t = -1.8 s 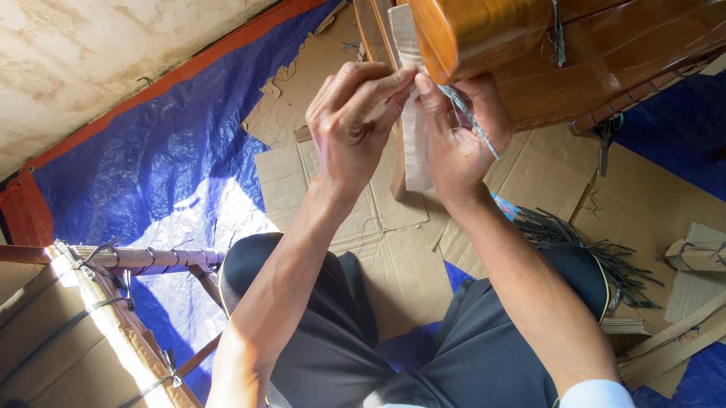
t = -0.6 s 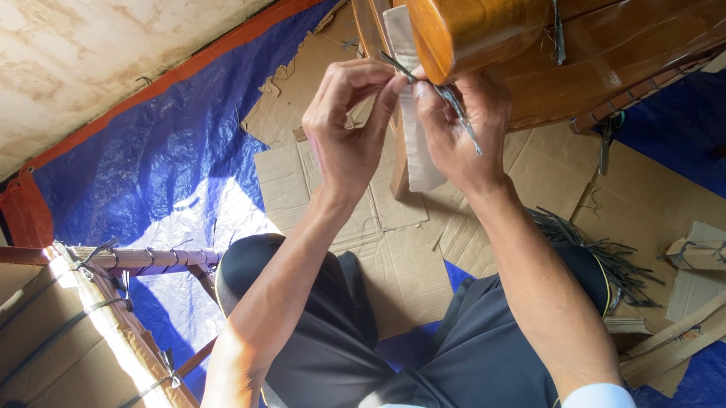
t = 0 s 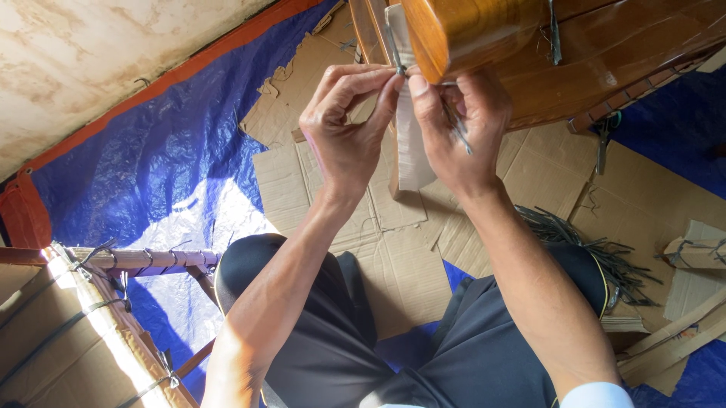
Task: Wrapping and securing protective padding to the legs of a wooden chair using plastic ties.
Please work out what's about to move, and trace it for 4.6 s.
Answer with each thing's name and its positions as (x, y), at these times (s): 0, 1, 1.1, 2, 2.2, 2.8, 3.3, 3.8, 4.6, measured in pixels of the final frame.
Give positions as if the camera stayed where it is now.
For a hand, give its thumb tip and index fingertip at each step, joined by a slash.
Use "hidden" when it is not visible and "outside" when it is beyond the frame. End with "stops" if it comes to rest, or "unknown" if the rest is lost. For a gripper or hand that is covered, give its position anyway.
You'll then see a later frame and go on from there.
grey-blue plastic tie: (408, 75) (413, 69) (414, 69) (418, 69) (413, 74) (414, 69) (415, 69) (419, 74) (390, 71)
left hand: (402, 86)/(395, 70) (400, 84)/(395, 65) (399, 84)/(395, 63) (401, 87)/(399, 68) (403, 87)/(401, 72) (389, 76)/(384, 70) (401, 80)/(391, 50) (408, 88)/(403, 56) (402, 77)/(399, 58)
right hand: (420, 84)/(416, 75) (418, 76)/(430, 79) (417, 78)/(425, 73) (414, 75)/(421, 66) (421, 73)/(420, 75) (461, 60)/(461, 81) (460, 67)/(456, 68) (454, 76)/(462, 70) (467, 82)/(474, 69)

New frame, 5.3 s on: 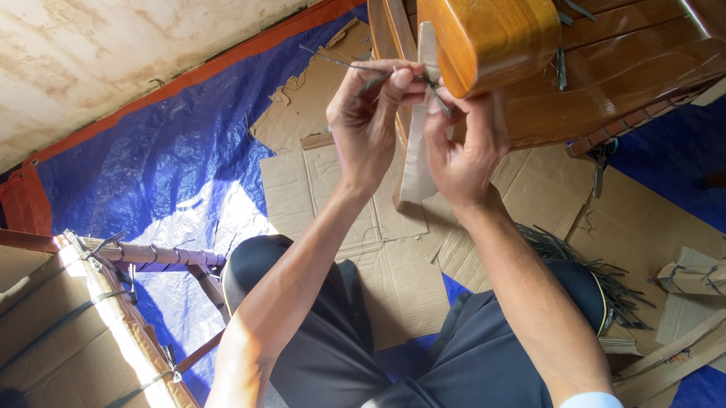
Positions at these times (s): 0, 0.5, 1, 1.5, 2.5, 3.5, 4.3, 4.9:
grey-blue plastic tie: (422, 79) (419, 69) (424, 81) (438, 84) (437, 80) (431, 76) (418, 83) (420, 93)
left hand: (403, 78)/(405, 68) (378, 34)/(392, 34) (363, 51)/(373, 52) (429, 93)/(432, 76) (426, 86)/(417, 64) (413, 71)/(409, 65) (419, 104)/(402, 102) (356, 71)/(377, 27)
right hand: (435, 97)/(443, 88) (468, 92)/(471, 89) (474, 95)/(475, 93) (462, 99)/(465, 90) (459, 94)/(462, 87) (437, 89)/(439, 81) (427, 91)/(428, 74) (429, 88)/(422, 75)

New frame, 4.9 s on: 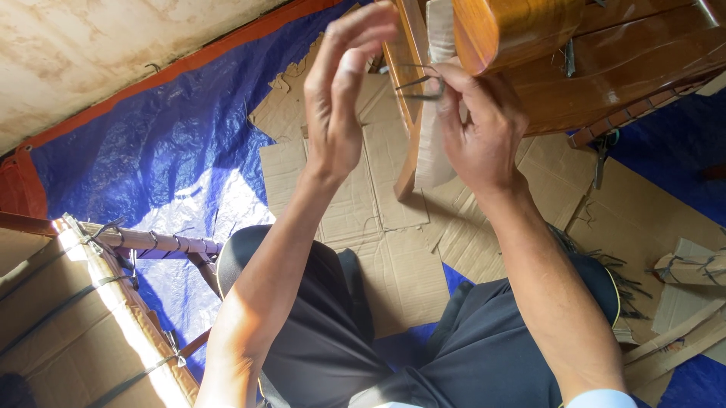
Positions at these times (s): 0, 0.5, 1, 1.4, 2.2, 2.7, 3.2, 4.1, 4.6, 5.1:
grey-blue plastic tie: (429, 88) (451, 72) (460, 82) (464, 72) (447, 72) (445, 65) (443, 66) (445, 59) (444, 65) (427, 60)
left hand: (362, 63)/(387, 17) (425, 79)/(431, 55) (434, 86)/(436, 63) (437, 85)/(439, 67) (433, 69)/(440, 43) (439, 83)/(431, 56) (433, 77)/(428, 61) (418, 65)/(411, 53) (395, 83)/(393, 49) (371, 193)/(372, 190)
right hand: (437, 83)/(431, 69) (448, 77)/(443, 69) (445, 78)/(450, 67) (454, 76)/(463, 70) (442, 80)/(443, 74) (453, 76)/(448, 65) (447, 73)/(442, 66) (478, 60)/(477, 83) (521, 59)/(517, 54) (608, 191)/(597, 194)

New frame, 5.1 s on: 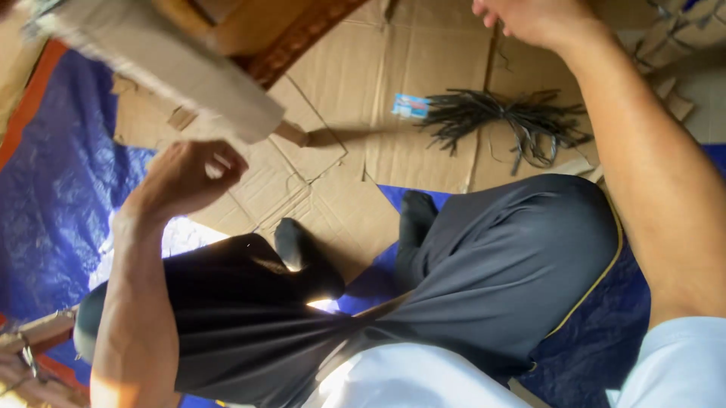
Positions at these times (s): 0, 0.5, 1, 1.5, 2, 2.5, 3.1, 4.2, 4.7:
grey-blue plastic tie: hidden hidden hidden hidden (354, 28) (346, 18) outside (147, 50) (276, 61)
bundle of dark plastic ties: (501, 114) (512, 119) (493, 36) (451, 37) (459, 34) (485, 31) (451, 92) stops
left hand: (231, 165)/(234, 160) (292, 178)/(293, 172) (386, 75)/(392, 53) (359, 55)/(358, 36) (327, 40)/(326, 34) (273, 29)/(262, 20) (197, 19)/(193, 13) (173, 36)/(126, 20) (157, 36)/outside
right hand: (489, 12)/(482, 23) (501, 120)/(510, 101) (488, 54)/(492, 39) (453, 53)/(453, 40) (467, 47)/(469, 36) (488, 47)/(489, 34) (492, 18)/(492, 12) outside outside

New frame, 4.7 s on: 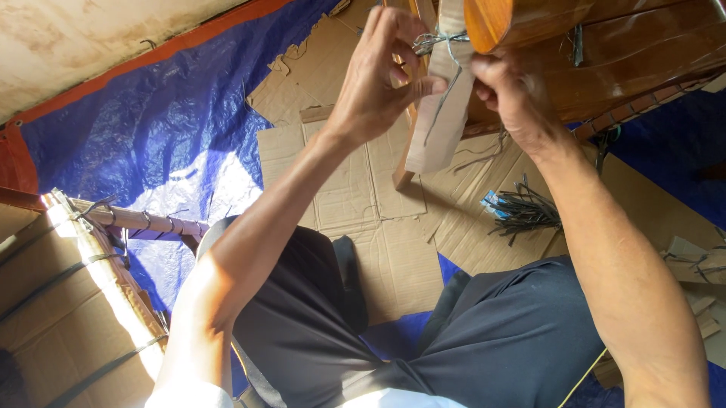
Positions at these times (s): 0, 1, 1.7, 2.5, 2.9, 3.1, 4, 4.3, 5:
grey-blue plastic tie: (495, 136) (425, 59) (441, 121) (426, 97) (444, 101) (445, 99) (446, 96) (446, 97) (443, 82)
left hand: (444, 80)/(423, 32) (460, 95)/(411, 70) (436, 102)/(423, 102) (447, 123)/(443, 110) (417, 53)/(413, 35) (427, 68)/(414, 17) (429, 102)/(445, 77) (434, 94)/(435, 85) (395, 68)/(404, 67)
right hand: (487, 59)/(477, 74) (475, 80)/(499, 65) (453, 109)/(455, 97) (441, 105)/(436, 91) (432, 105)/(435, 96) (435, 102)/(435, 92) (448, 99)/(450, 99) (448, 100)/(450, 93) (452, 101)/(457, 97)

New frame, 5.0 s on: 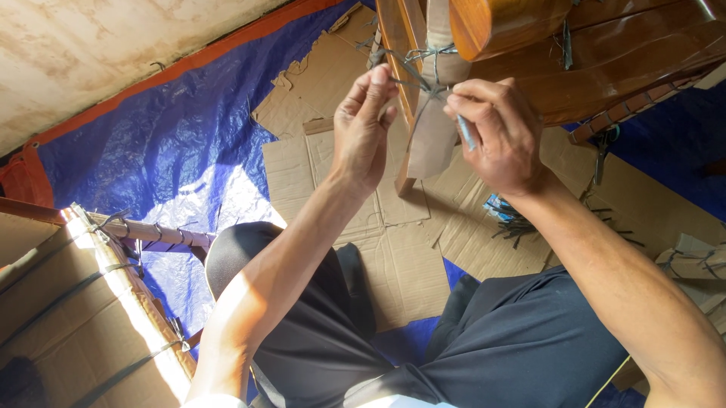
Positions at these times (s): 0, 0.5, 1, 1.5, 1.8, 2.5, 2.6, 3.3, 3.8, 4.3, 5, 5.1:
grey-blue plastic tie: (432, 91) (437, 92) (430, 92) (418, 97) (416, 88) (426, 95) (427, 95) (436, 100) (453, 84) (448, 88) (439, 89) (439, 89)
left hand: (386, 78)/(395, 76) (360, 46)/(374, 59) (364, 75)/(376, 90) (433, 112)/(419, 99) (430, 105)/(409, 113) (430, 107)/(423, 83) (430, 106)/(424, 82) (434, 106)/(435, 84) (435, 102)/(442, 84) (434, 101)/(436, 86) (428, 93)/(429, 77) (429, 91)/(426, 67)
right hand: (442, 108)/(446, 105) (475, 102)/(480, 103) (456, 97)/(456, 95) (437, 96)/(445, 90) (431, 96)/(436, 87) (433, 101)/(436, 93) (434, 102)/(440, 94) (442, 95)/(450, 92) (459, 81)/(468, 75) (450, 85)/(458, 78) (440, 99)/(445, 85) (441, 100)/(446, 89)

